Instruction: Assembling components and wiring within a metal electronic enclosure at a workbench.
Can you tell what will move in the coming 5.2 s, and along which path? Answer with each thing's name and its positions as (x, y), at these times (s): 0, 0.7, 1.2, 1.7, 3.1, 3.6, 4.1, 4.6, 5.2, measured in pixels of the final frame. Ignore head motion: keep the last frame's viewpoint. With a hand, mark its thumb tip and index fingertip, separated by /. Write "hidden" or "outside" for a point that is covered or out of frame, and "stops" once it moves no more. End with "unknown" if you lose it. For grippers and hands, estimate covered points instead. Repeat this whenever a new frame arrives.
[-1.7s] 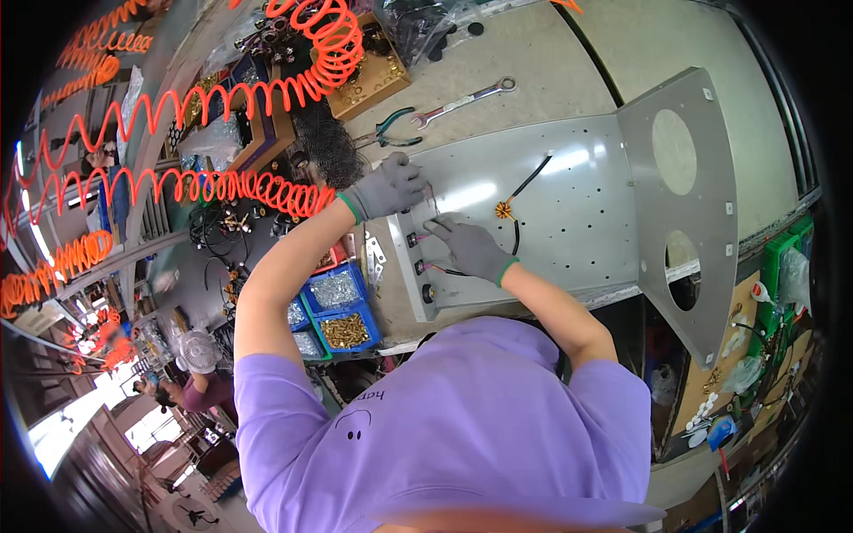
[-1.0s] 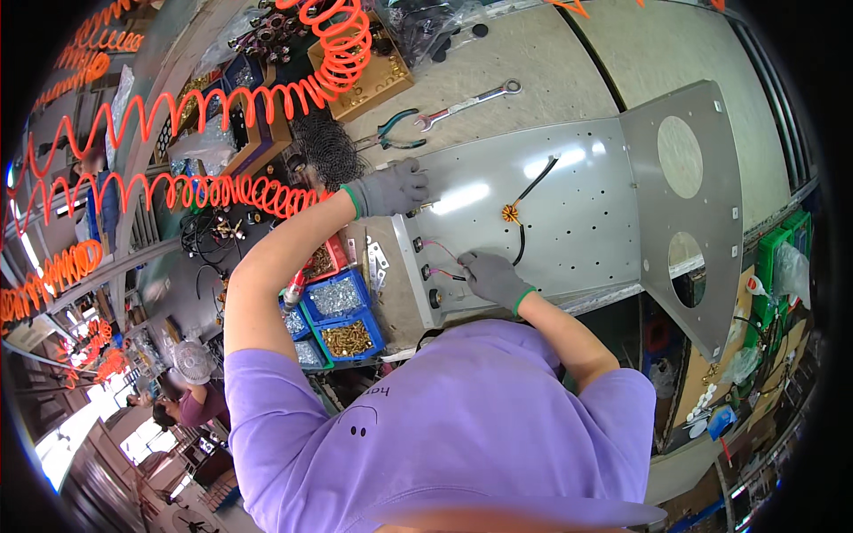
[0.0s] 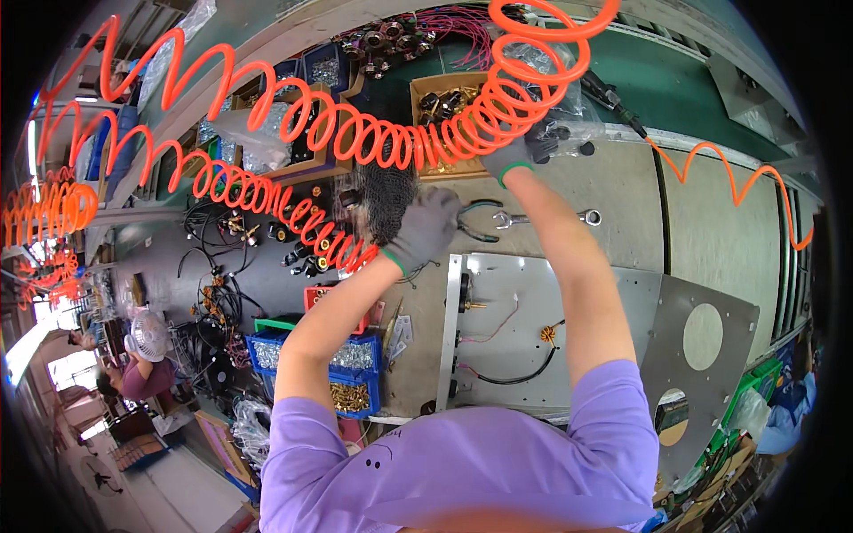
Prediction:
small brass nut: hidden hidden hidden (465, 155) (483, 294) (473, 293) (470, 292) (476, 287) (485, 277)
left hand: (452, 227)/(466, 210) (450, 156)/(454, 132) (445, 156)/(454, 138) (462, 162)/(459, 156) (430, 281)/(440, 278) (417, 292)/(425, 288) (402, 302)/(409, 297) (395, 325)/(411, 322) (374, 399)/(385, 392)
right hand: (479, 132)/(477, 120) (486, 137)/(477, 120) (479, 146)/(480, 130) (481, 167)/(480, 144) (486, 301)/(488, 295) (479, 299)/(479, 292) (475, 294)/(471, 286) (477, 284)/(477, 282) (483, 270)/(484, 278)

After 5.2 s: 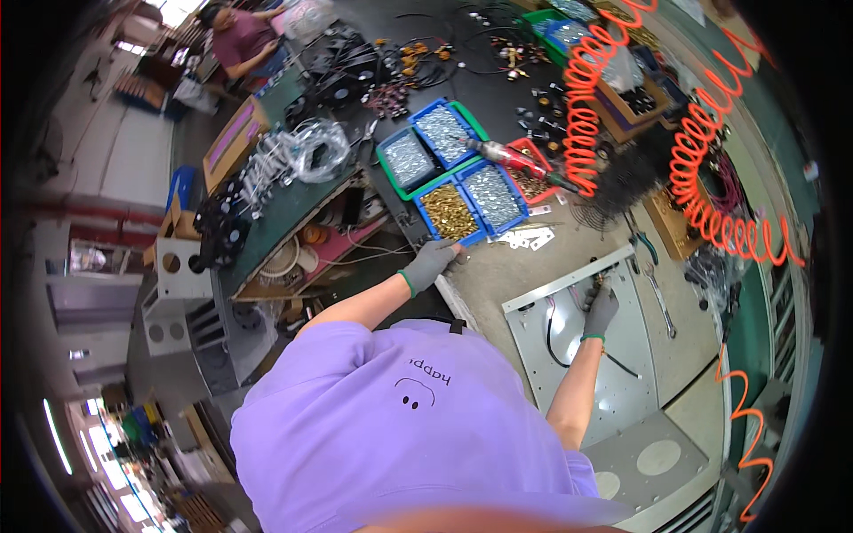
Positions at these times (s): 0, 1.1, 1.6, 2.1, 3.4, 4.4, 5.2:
silver coiled element with end tabs: hidden hidden (255, 205) (205, 148) (568, 264) (586, 256) (586, 275)
small silver metal fitting: hidden hidden (534, 120) (532, 121) (597, 313) (599, 277) (598, 272)
left hand: (458, 247)/(465, 253) (250, 204)/(245, 204) (252, 200)/(249, 212) (204, 138)/(203, 138) (588, 261)/(581, 265) (604, 266)/(603, 247) (604, 284)/(599, 261)
right hand: (607, 278)/(596, 283) (640, 278)/(635, 276) (535, 132)/(542, 131) (533, 130)/(545, 128) (596, 311)/(598, 302) (603, 274)/(593, 274) (603, 272)/(598, 271)

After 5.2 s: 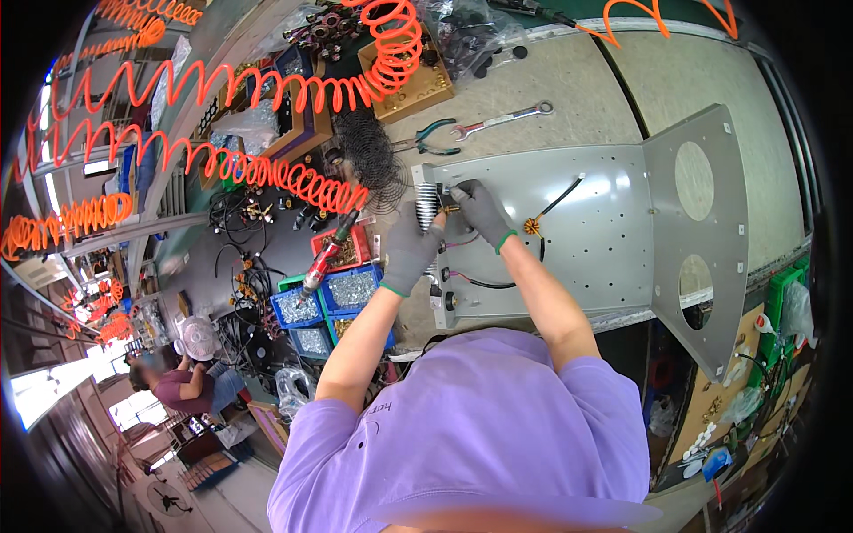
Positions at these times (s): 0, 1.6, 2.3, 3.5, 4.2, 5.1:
silver coiled element with end tabs: (431, 235) (458, 234) (460, 233) (437, 229) (426, 220) (428, 224)
left hand: (444, 215)/(422, 212) (471, 235)/(444, 217) (473, 234)/(446, 218) (451, 218)/(430, 213) (439, 211)/(424, 207) (441, 213)/(424, 208)
right hand: (454, 190)/(457, 190) (465, 193)/(461, 184) (469, 200)/(460, 184) (457, 191)/(455, 192) (447, 190)/(448, 191) (444, 191)/(445, 187)

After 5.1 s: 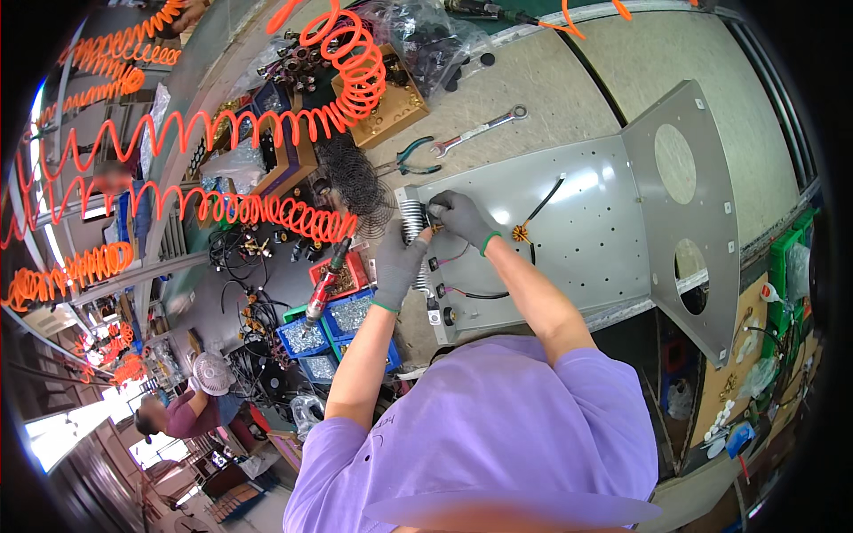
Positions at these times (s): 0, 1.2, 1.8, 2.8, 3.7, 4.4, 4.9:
silver coiled element with end tabs: (417, 244) (421, 238) (418, 241) (422, 242) (438, 244) (448, 242) (429, 245)
small silver metal fitting: (435, 209) (436, 203) (433, 204) (435, 204) (443, 201) (452, 201) (447, 209)
left hand: (428, 232)/(412, 228) (432, 227)/(413, 225) (429, 229)/(411, 226) (431, 231)/(415, 228) (451, 238)/(428, 235) (464, 241)/(433, 229) (441, 235)/(422, 232)
right hand: (431, 208)/(433, 204) (432, 201)/(437, 201) (432, 202)/(434, 200) (431, 203)/(435, 201) (445, 207)/(439, 200) stops

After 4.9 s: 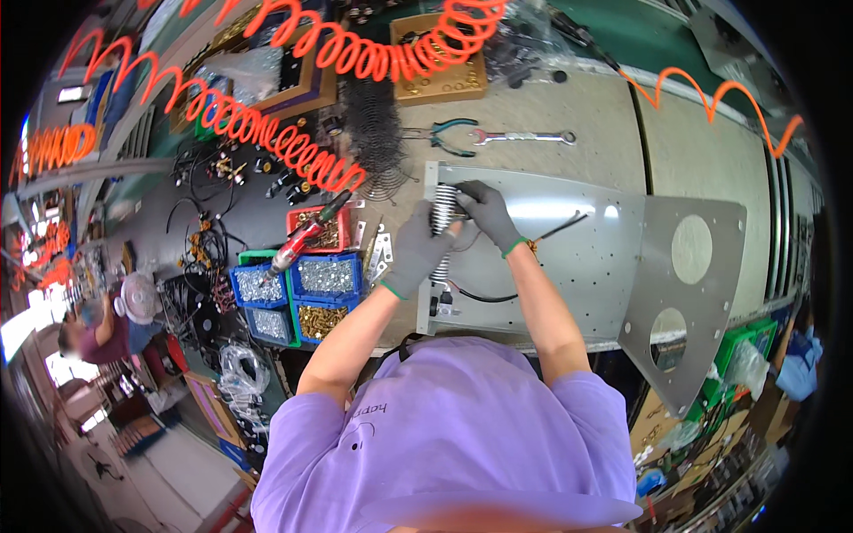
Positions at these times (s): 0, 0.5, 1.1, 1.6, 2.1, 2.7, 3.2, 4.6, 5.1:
silver coiled element with end tabs: (441, 231) (433, 228) (432, 228) (431, 229) (436, 230) (450, 240) (465, 244) (458, 243) (458, 239)
left hand: (459, 225)/(436, 214) (447, 221)/(430, 213) (448, 221)/(430, 213) (446, 221)/(428, 212) (450, 223)/(430, 212) (465, 238)/(442, 219) (479, 246)/(452, 225) stops
right hand: (462, 196)/(458, 188) (456, 195)/(455, 189) (447, 186)/(451, 192) (449, 189)/(451, 186) (449, 187)/(453, 192) (456, 193)/(453, 188) (462, 197)/(460, 194) (465, 197)/(464, 193) (467, 204)/(465, 194)

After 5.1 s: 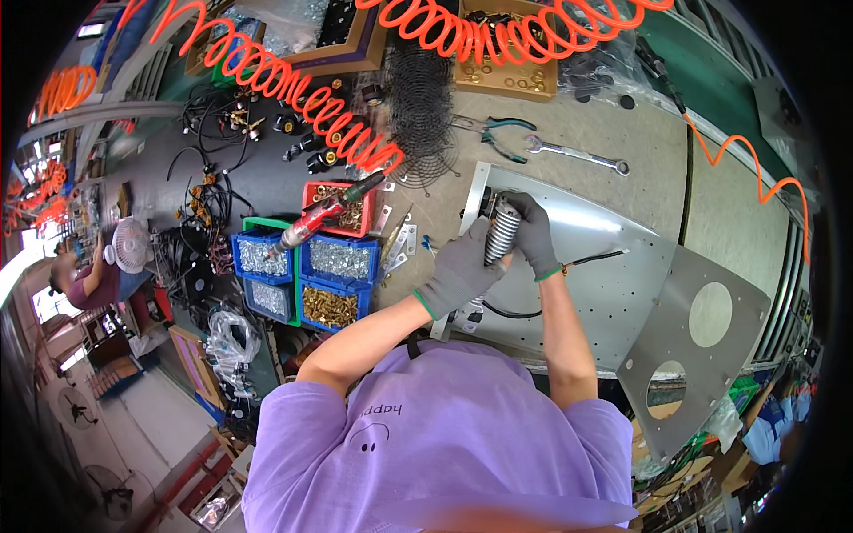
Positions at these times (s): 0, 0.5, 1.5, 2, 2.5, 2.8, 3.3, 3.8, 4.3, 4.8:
silver coiled element with end tabs: (493, 251) (482, 250) (482, 243) (482, 238) (479, 234) (479, 235) (476, 236) (497, 248) (500, 254) (501, 255)
small silver metal fitting: (505, 204) (500, 204) (483, 200) (480, 197) (480, 195) (476, 189) (484, 198) (492, 207) (500, 216) (505, 221)
left hand: (510, 258)/(487, 231) (501, 254)/(479, 231) (500, 236)/(486, 222) (501, 231)/(490, 218) (500, 226)/(488, 212) (498, 226)/(486, 216) (492, 227)/(479, 217) (515, 243)/(500, 196) (510, 264)/(488, 209) (510, 265)/(491, 207)
right hand: (503, 209)/(503, 197) (497, 198)/(499, 197) (485, 196)/(484, 192) (482, 195)/(480, 191) (482, 192)/(481, 192) (478, 188)/(476, 191) (487, 194)/(483, 191) (488, 194)/(488, 186) (499, 216)/(499, 201) (502, 222)/(503, 204)

